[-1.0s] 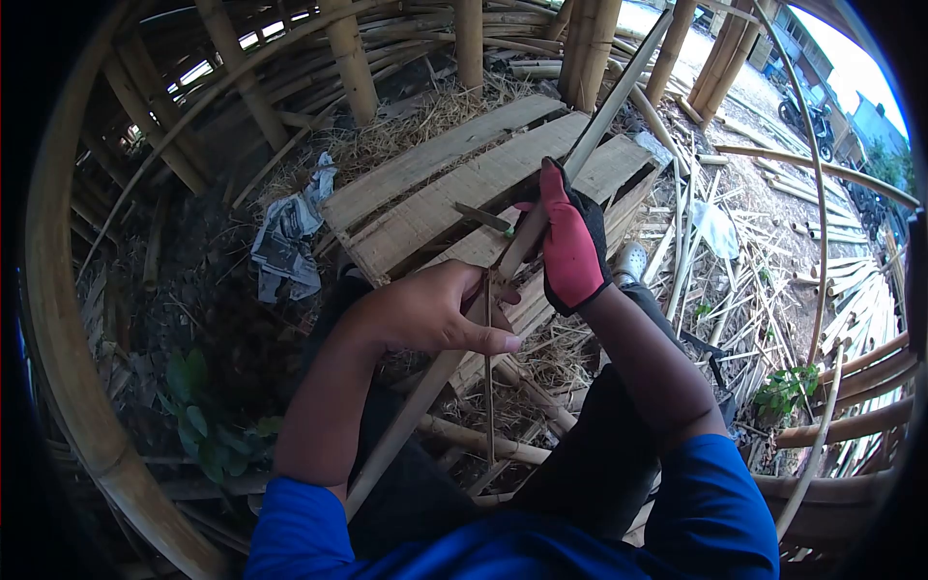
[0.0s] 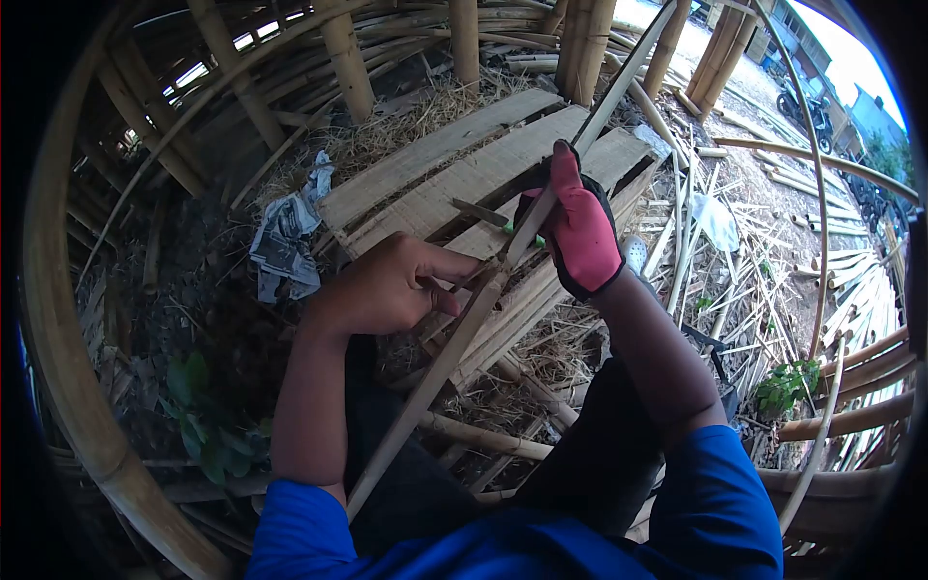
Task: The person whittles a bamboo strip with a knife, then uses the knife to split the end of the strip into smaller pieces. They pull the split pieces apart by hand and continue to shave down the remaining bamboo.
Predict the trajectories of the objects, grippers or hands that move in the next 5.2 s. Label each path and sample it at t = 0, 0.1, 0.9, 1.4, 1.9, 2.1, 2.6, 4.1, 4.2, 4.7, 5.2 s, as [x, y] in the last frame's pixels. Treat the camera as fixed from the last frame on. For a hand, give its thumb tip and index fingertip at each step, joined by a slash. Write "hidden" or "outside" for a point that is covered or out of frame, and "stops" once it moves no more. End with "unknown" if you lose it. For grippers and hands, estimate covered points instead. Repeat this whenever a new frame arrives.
long bamboo strip: [496, 275] [497, 276] [518, 284] [495, 284] [510, 256] [520, 250] [518, 253] [514, 259] [514, 258] [528, 254] [540, 251]
thin bamboo twig: [439, 286] [441, 287] [469, 212] [475, 191] [565, 345] [488, 348] [450, 243] [372, 247] [368, 251] hidden hidden
left hand: [448, 296]/[477, 276] [443, 294]/[473, 276] [468, 219]/[471, 193] [485, 210]/[471, 172] [539, 338]/[540, 302] [514, 322]/[519, 297] [451, 248]/[473, 227] [490, 246]/[504, 223] [490, 247]/[501, 220] [500, 247]/[504, 227] [518, 231]/[518, 232]
right hand: [563, 150]/[529, 168] [572, 150]/[530, 170] [576, 160]/[534, 163] [542, 158]/[512, 165] [536, 158]/[509, 187] [566, 139]/[535, 163] [572, 137]/[542, 147] [564, 141]/[538, 158] [563, 141]/[536, 159] [572, 142]/[547, 141] [587, 148]/[564, 137]

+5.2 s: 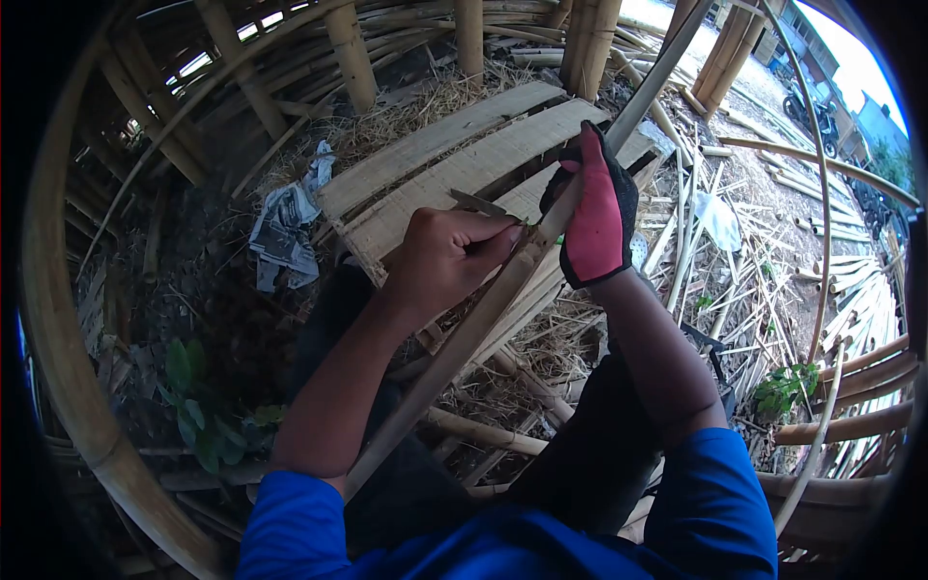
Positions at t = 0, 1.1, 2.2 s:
long bamboo strip: [536, 244] [490, 273] [476, 294]
left hand: [514, 222]/[515, 223] [316, 209]/[306, 161] [338, 331]/[330, 334]
right hand: [586, 140]/[564, 129] [534, 149]/[511, 175] [484, 187]/[483, 203]

